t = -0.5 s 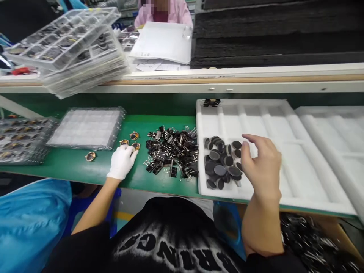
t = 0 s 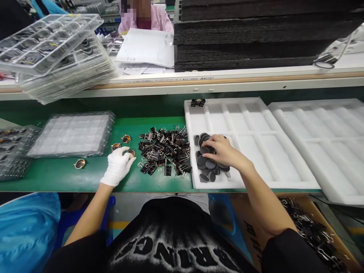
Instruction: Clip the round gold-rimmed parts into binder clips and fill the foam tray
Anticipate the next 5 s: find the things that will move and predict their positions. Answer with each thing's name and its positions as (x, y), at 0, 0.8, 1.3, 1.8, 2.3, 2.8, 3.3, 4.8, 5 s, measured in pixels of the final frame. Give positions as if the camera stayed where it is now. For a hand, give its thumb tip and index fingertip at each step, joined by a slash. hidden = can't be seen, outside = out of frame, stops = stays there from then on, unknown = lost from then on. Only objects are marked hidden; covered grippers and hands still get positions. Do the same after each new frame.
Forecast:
round gold-rimmed watch case: (131, 153) (138, 137) (181, 126) (180, 129) (188, 127) (179, 140) (184, 138) (192, 135) (194, 133)
black round pad: hidden (173, 136) (184, 128) (182, 129) (188, 126) (180, 140) (185, 139) (192, 135) (194, 134)
black binder clip: hidden hidden hidden hidden hidden (175, 135) (178, 137) (185, 136) (184, 134)
left hand: (134, 157)/(129, 158) (141, 141)/(141, 130) (179, 127)/(184, 121) (179, 126)/(178, 128) (163, 145)/(155, 149) (172, 126)/(163, 138) (180, 141)/(163, 142) (181, 139)/(167, 141) (178, 136)/(167, 142)
right hand: (204, 154)/(202, 148) (174, 134)/(171, 129) (183, 127)/(186, 119) (182, 132)/(181, 129) (188, 127)/(187, 127) (183, 141)/(179, 136) (186, 140)/(181, 137) (189, 137)/(186, 132) (188, 135)/(187, 132)

